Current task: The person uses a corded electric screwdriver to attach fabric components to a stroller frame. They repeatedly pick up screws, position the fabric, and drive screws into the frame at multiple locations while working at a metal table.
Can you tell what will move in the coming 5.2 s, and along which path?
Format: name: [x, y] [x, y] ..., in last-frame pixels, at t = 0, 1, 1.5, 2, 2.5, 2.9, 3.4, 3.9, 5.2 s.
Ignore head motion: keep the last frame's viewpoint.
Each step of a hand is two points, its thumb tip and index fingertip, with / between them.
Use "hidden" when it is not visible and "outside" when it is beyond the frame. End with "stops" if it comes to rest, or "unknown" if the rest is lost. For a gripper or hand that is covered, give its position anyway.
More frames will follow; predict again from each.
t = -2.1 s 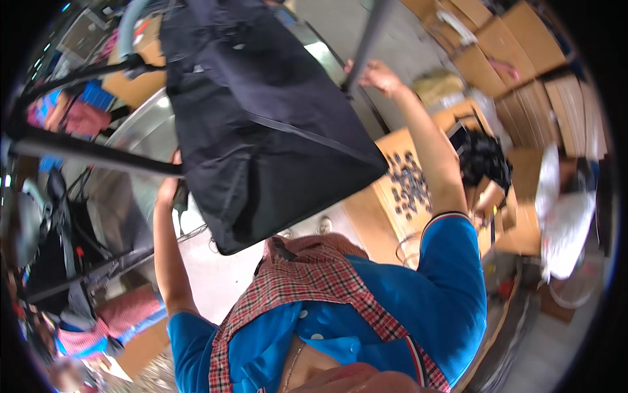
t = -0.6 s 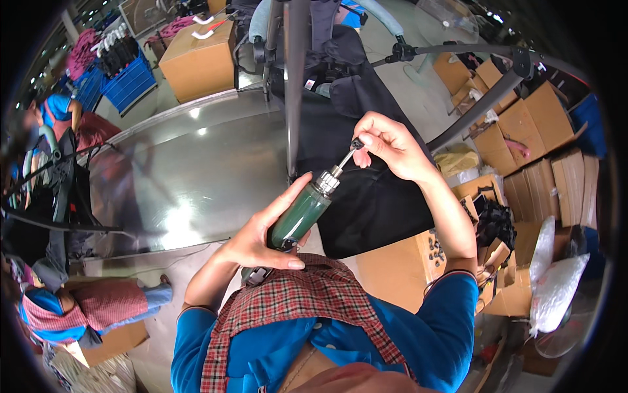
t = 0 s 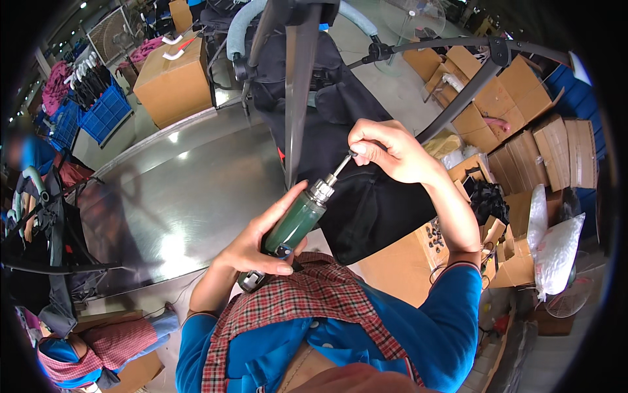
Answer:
green corded electric screwdriver: [293, 227] [250, 223] [232, 211] [247, 171] [274, 144] [274, 150] [276, 149] [334, 251] [392, 240]
black stroller with grey bumper bar: [339, 133] [352, 119] [308, 95] [304, 103] [319, 105] [327, 109] [362, 120] [344, 132] [344, 132]
small black clip with screw: [353, 152] [274, 126] [230, 107] [260, 58] [294, 23] [295, 20] hidden hidden hidden
left hand: [295, 274]/[302, 184] [257, 277]/[238, 172] [245, 258]/[217, 165] [275, 220]/[234, 125] [313, 197]/[258, 93] [315, 196]/[257, 91] [288, 202]/[256, 92] [328, 306]/[337, 206] [406, 290]/[388, 195]
right hand: [354, 149]/[360, 150] [380, 64]/[381, 55] [325, 14]/outside [283, 13]/outside [311, 17]/outside [311, 19]/outside [323, 35]/[299, 9] [437, 181]/[436, 180] [438, 155]/[430, 153]

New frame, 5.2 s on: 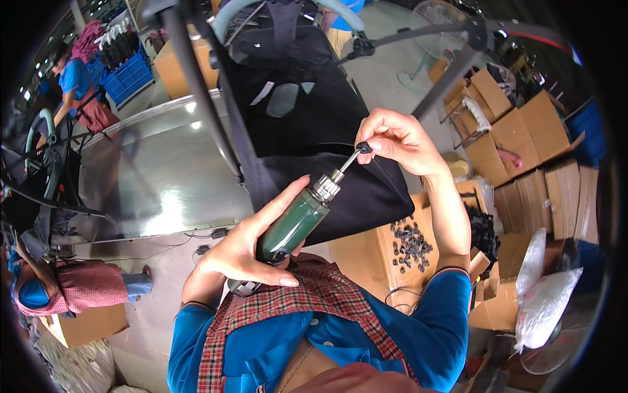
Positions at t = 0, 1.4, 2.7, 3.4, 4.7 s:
green corded electric screwdriver: [292, 227] [193, 120] [216, 260] [230, 218] [231, 194]
black stroller with grey bumper bar: [294, 113] [277, 96] [222, 114] [125, 62] [125, 62]
black stroller with grey bumper bar: [137, 16] [137, 16] [137, 16] [137, 16] [287, 13]
small black clip with screw: [364, 147] [209, 34] hidden hidden hidden
left hand: [297, 287]/[303, 180] [201, 148]/[197, 80] [218, 246]/[206, 236] [227, 197]/[226, 202] [235, 184]/[222, 187]
right hand: [370, 145]/[364, 143] [232, 31]/[222, 15] [287, 101]/[275, 112] [281, 83]/[286, 82] [325, 44]/[327, 45]

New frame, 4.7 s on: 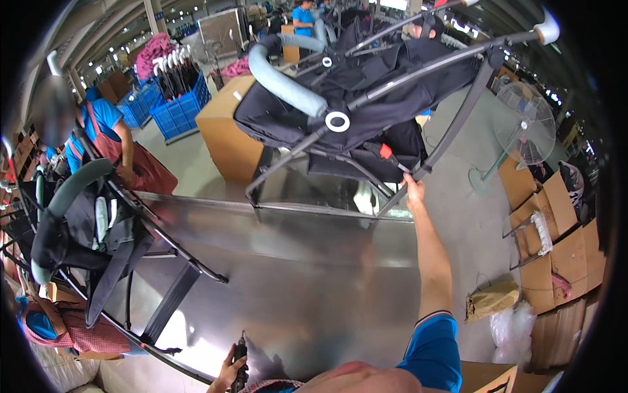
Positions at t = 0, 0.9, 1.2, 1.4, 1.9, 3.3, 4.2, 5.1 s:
green corded electric screwdriver: [239, 363] [239, 355] [237, 353] [236, 353] [241, 355] [246, 352] stops
black stroller with grey bumper bar: [358, 108] [412, 139] [431, 145] [438, 149] [409, 155] [358, 151] [366, 126] [310, 155]
left hand: [244, 357]/[233, 345] [241, 345]/[235, 335] [237, 342]/[232, 333] [235, 342]/[230, 334] [240, 344]/[236, 334] [245, 341]/[240, 330] [250, 340]/[246, 328] [244, 345]/[237, 332]
right hand: [405, 173]/[406, 175] [401, 173]/[399, 181] [396, 176]/[395, 185] [398, 178]/[396, 186] [401, 170]/[400, 180] [412, 147]/[413, 157] [404, 172]/[404, 181] [413, 141]/[414, 146]

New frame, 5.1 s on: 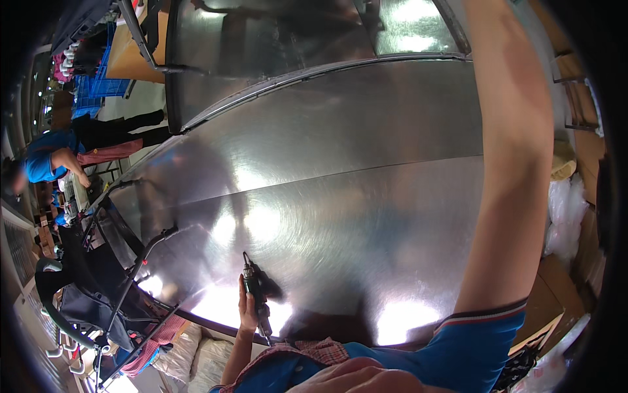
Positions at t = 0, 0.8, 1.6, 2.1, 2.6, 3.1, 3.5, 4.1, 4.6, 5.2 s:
green corded electric screwdriver: [256, 295] [271, 296] [236, 338] [222, 365] [224, 356] [242, 362] [301, 381] outside outside outside
black stroller with grey bumper bar: [132, 25] hidden outside outside outside outside stops
left hand: [250, 293]/[241, 275] [264, 290]/[257, 268] [206, 350]/[220, 320] [200, 374]/[227, 356] [219, 365]/[231, 347] [239, 358]/[245, 342] [325, 378]/[331, 359] outside outside outside

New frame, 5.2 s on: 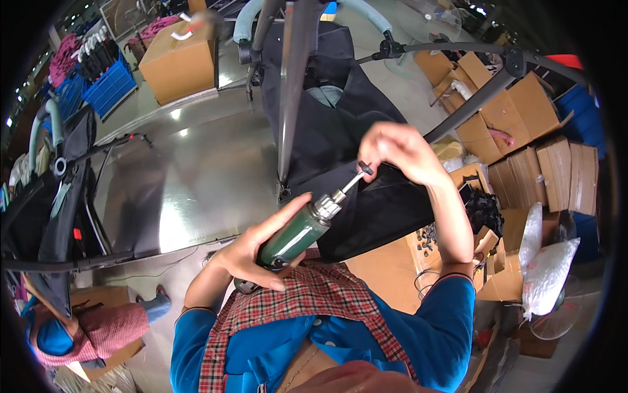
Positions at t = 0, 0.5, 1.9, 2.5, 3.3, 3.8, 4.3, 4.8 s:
green corded electric screwdriver: [292, 237] [235, 235] [253, 153] [276, 137] [292, 238] [410, 255] [407, 247] [413, 243]
black stroller with grey bumper bar: [334, 133] [346, 131] [324, 101] [334, 104] [343, 127] stops
small black clip with screw: [365, 168] [281, 143] [289, 23] [308, 5] hidden hidden hidden hidden
left hand: [285, 293]/[304, 195] [227, 287]/[236, 178] [284, 213]/[248, 98] [313, 184]/[260, 69] [292, 303]/[272, 164] [413, 289]/[404, 216] [422, 269]/[392, 214] [425, 267]/[400, 214]
right hand: [370, 143]/[359, 152] [365, 123]/[388, 108] [319, 3]/outside [333, 5]/outside [449, 75]/[440, 59] [456, 211]/[458, 209] [447, 188]/[460, 197] [450, 189]/[463, 197]

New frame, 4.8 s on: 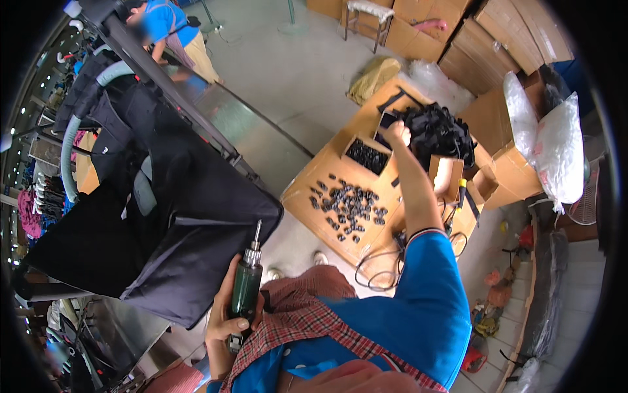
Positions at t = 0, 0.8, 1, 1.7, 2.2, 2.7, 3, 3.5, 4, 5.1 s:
green corded electric screwdriver: [244, 291] [276, 292] [275, 295] [212, 337] [133, 347] [95, 292] [95, 287] [93, 282] [93, 287] [216, 334]
black stroller with grey bumper bar: [152, 201] [152, 201] [152, 201] [152, 201] [152, 201] [122, 211] [107, 226] [94, 245] [86, 267] [135, 239]
small black clip with screw: hidden hidden [368, 192] [209, 252] [87, 298] [53, 248] [53, 241] [52, 240] [47, 245] hidden
left hand: [250, 323]/[235, 255] [282, 322]/[277, 259] [282, 326]/[274, 260] [241, 374]/[196, 298] [162, 374]/[112, 319] [116, 314]/[78, 266] [116, 305]/[77, 263] [111, 303]/[79, 260] [94, 301]/[78, 257] [200, 333]/[197, 320]
right hand: [374, 128]/[398, 125] [375, 197]/[376, 194] [369, 190]/[372, 190] [201, 241]/[203, 245] [63, 274]/[65, 262] [55, 225]/[45, 220] [54, 226]/[45, 225] [57, 219]/[48, 219] [56, 217]/[46, 213] [167, 190]/[172, 181]

